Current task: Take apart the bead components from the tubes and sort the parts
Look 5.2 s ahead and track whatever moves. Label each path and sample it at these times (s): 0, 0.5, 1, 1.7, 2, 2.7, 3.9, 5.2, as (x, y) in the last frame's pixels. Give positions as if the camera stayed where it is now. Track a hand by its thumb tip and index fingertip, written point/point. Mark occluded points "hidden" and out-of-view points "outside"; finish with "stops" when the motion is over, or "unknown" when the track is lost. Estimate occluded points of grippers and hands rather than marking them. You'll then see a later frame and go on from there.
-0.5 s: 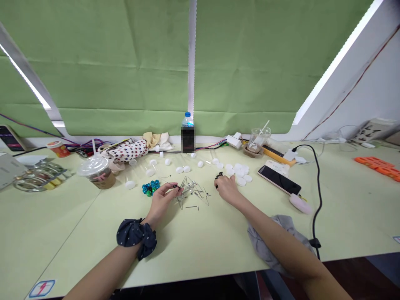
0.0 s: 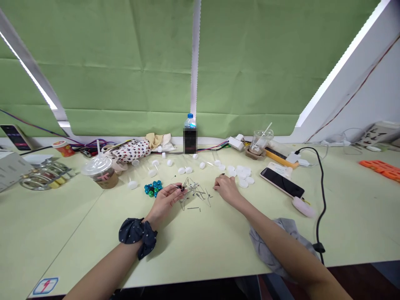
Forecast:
thin metal rod with black bead: (181, 187) (187, 195) stops
black round bead cap: hidden (198, 195) (194, 196) (193, 195) (192, 195) (193, 197) (192, 198) (190, 196)
left hand: (180, 190)/(182, 185) (188, 201)/(187, 194) stops
right hand: (216, 185)/(217, 189) (197, 201)/(197, 196) (195, 204)/(193, 197) (195, 201)/(194, 193) (196, 196)/(195, 191) (197, 192)/(196, 195) (195, 193)/(196, 202) (193, 199)/(194, 195)

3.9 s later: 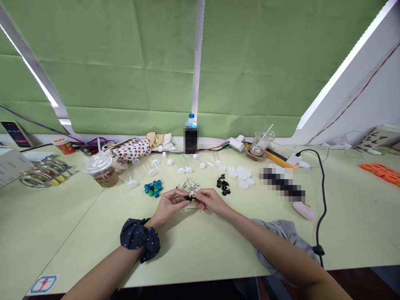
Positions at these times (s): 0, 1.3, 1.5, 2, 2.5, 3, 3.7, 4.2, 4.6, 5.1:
right hand: (195, 194)/(196, 203) (194, 199)/(195, 195) (196, 193)/(194, 202) (194, 196)/(194, 198) (193, 200)/(194, 195) (193, 197)/(193, 196) (194, 199)/(194, 193) (195, 196)/(193, 195) (194, 199)/(194, 194) (193, 200)/(193, 192)

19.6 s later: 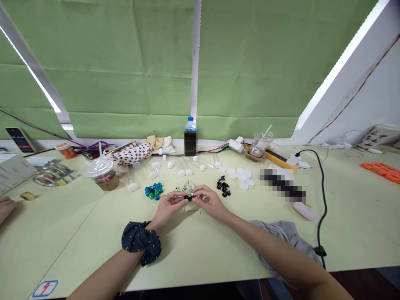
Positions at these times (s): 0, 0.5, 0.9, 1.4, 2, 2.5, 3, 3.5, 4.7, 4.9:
black round bead cap: (191, 198) (191, 198) (191, 198) (191, 198) (192, 198) (192, 198) (191, 198) (190, 201) (191, 206) (192, 206)
left hand: (187, 201)/(187, 195) (187, 201)/(187, 195) (187, 202)/(187, 195) (187, 202)/(187, 195) (187, 202)/(187, 195) (187, 202)/(187, 195) (187, 202)/(187, 196) (189, 201)/(189, 196) (162, 180)/(163, 178) (138, 176)/(132, 172)
right hand: (194, 200)/(192, 198) (194, 201)/(192, 196) (194, 201)/(192, 198) (194, 200)/(192, 198) (194, 203)/(193, 195) (193, 202)/(193, 196) (194, 200)/(192, 197) (194, 199)/(192, 196) (201, 193)/(196, 193) (200, 193)/(195, 193)

